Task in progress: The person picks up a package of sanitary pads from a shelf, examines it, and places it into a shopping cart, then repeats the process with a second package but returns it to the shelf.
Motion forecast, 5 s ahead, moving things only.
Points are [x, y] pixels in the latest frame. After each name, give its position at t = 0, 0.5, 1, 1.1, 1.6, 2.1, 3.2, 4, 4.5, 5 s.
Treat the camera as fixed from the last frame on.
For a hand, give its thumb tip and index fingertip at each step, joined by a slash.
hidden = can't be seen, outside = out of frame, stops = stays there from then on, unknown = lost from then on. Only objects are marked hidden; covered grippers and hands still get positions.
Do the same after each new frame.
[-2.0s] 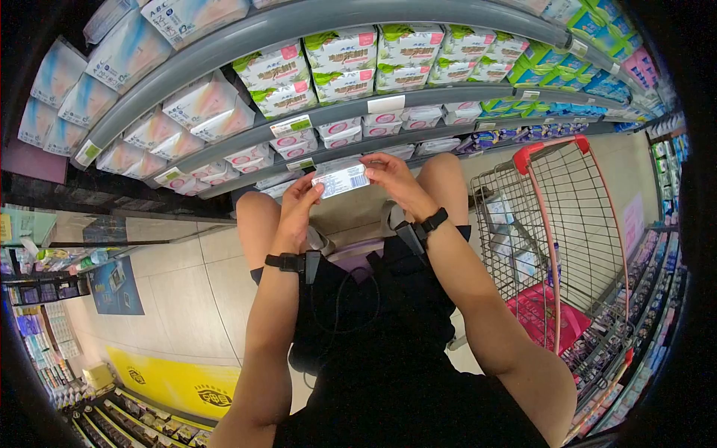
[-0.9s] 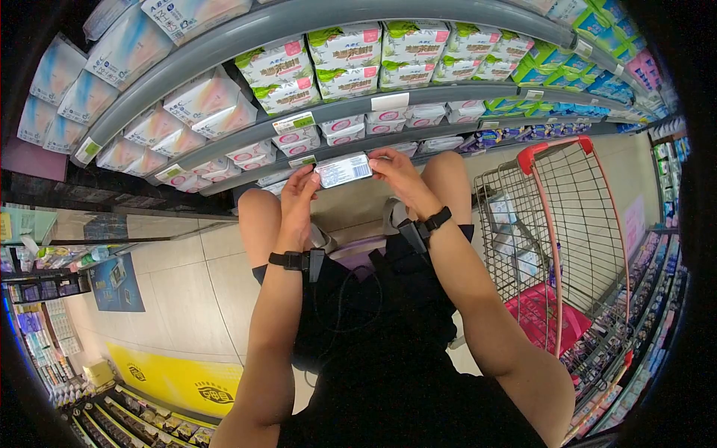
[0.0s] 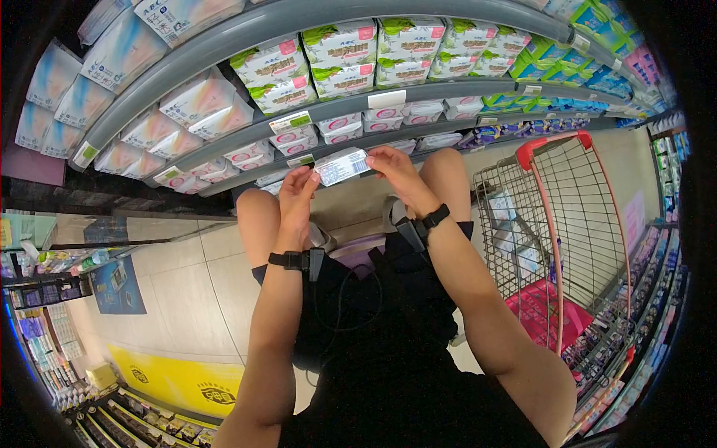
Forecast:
right hand: [369, 159]/[366, 155] [369, 163]/[363, 164] [369, 161]/[369, 167] [370, 161]/[369, 167] [370, 161]/[376, 169] [369, 160]/[378, 166] [370, 161]/[374, 159] stops

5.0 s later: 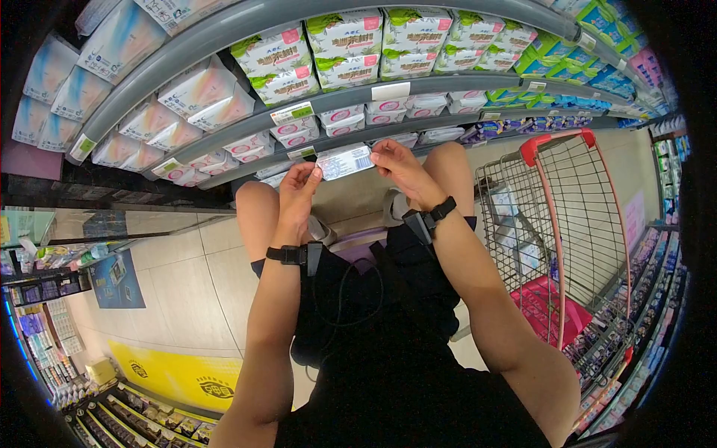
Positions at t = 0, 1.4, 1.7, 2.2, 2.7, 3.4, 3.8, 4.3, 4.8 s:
white and blue sanitary pad package: [345, 161] [334, 168] [338, 167] [343, 169] [349, 168] [350, 170] [351, 174] [348, 171] [344, 176]
left hand: [319, 170]/[317, 166] [303, 166]/[315, 156] [309, 165]/[320, 157] [318, 171]/[320, 160] [326, 177]/[336, 173] [342, 185]/[332, 166] [341, 181]/[331, 158] [346, 190]/[331, 155] [346, 191]/[331, 160]
right hand: [372, 155]/[376, 154] [359, 178]/[353, 160] [361, 172]/[355, 162] [366, 168]/[359, 169] [375, 155]/[361, 166] [373, 148]/[355, 161] [370, 153]/[353, 144] [371, 153]/[353, 142] [361, 165]/[349, 145]

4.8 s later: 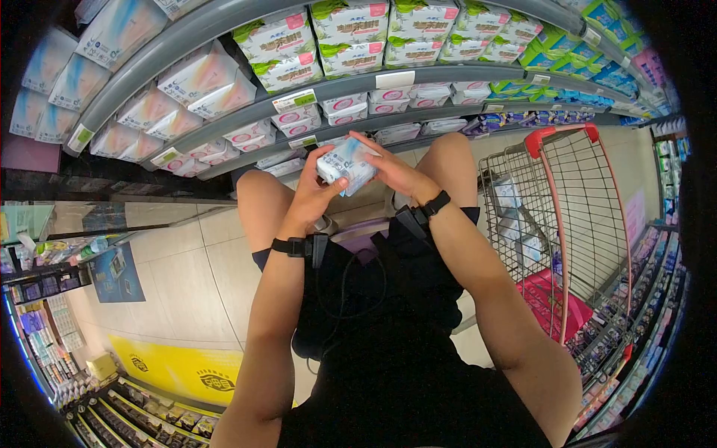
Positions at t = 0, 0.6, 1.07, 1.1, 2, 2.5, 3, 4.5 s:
white and blue sanitary pad package: [347, 165] [347, 183] [346, 159] [347, 159] [341, 160] [336, 163] [336, 161] [343, 174]
left hand: [349, 179]/[334, 148] [328, 163]/[333, 164] [315, 156]/[332, 161] [317, 156]/[333, 162] [342, 170]/[337, 154] [349, 172]/[324, 148] [348, 170]/[315, 142] [352, 190]/[325, 135]
right hand: [364, 154]/[353, 134] [358, 204]/[338, 158] [356, 160]/[358, 146] [356, 157]/[359, 146] [360, 160]/[351, 149] [356, 168]/[349, 155] [356, 165]/[354, 148] [355, 207]/[345, 162]

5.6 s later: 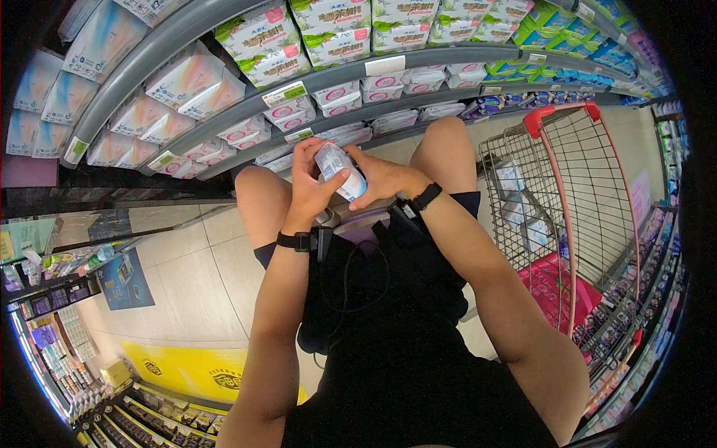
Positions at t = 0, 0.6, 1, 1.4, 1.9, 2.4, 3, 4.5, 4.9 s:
white and blue sanitary pad package: [339, 170] [340, 172] [339, 171] [339, 172] [338, 172] [339, 170] [341, 164] [345, 158] [336, 152]
left hand: [347, 171]/[321, 140] [347, 172]/[321, 147] [347, 174]/[318, 148] [345, 175]/[319, 150] [345, 175]/[320, 151] [346, 175]/[321, 149] [351, 181]/[320, 134] [350, 167]/[338, 148] [322, 148]/[321, 145]

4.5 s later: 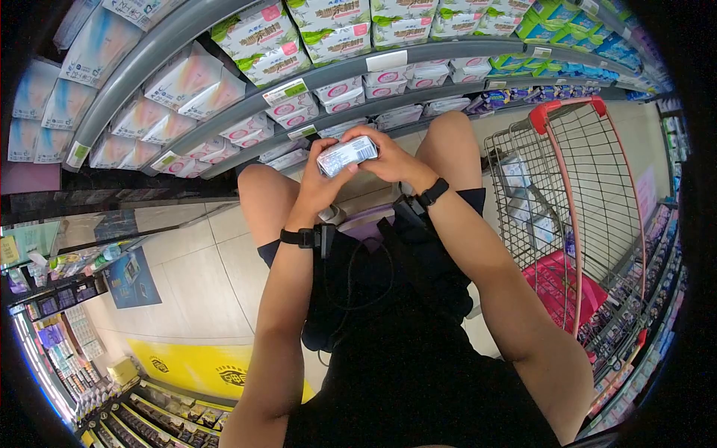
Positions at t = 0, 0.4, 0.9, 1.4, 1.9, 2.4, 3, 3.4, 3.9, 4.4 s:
left hand: [352, 164]/[340, 146] [324, 146]/[323, 142] [317, 150]/[323, 140] [311, 149]/[323, 143] [321, 153]/[326, 148] [322, 149]/[320, 141] [318, 147]/[321, 151] [322, 148]/[321, 153] [323, 149]/[333, 153] [305, 148]/[307, 150]
right hand: [352, 166]/[345, 140] [355, 150]/[353, 132] [359, 139]/[350, 124] [363, 128]/[353, 120] [366, 125]/[348, 122] [357, 152]/[347, 128] [355, 141]/[352, 133] [359, 139]/[356, 134] [361, 135]/[361, 137] [361, 153]/[348, 118]

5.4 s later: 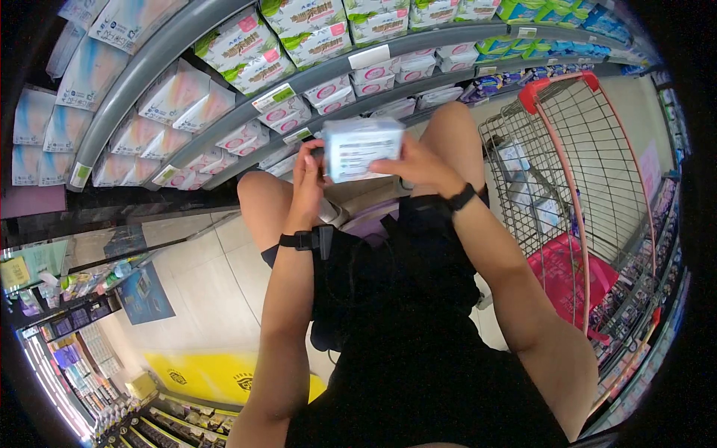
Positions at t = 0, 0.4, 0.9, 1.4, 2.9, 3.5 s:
white and blue sanitary pad package: [363, 149] [588, 107] [576, 170] stops
left hand: [308, 150]/[324, 144] [315, 146]/[338, 146] [334, 152]/[348, 157] [356, 172]/[357, 170] [375, 169]/[373, 168] [316, 194]/[316, 190]
right hand: [370, 169]/[364, 142] [597, 126]/[564, 111] [558, 128]/[528, 135] [406, 90]/[414, 109] unknown

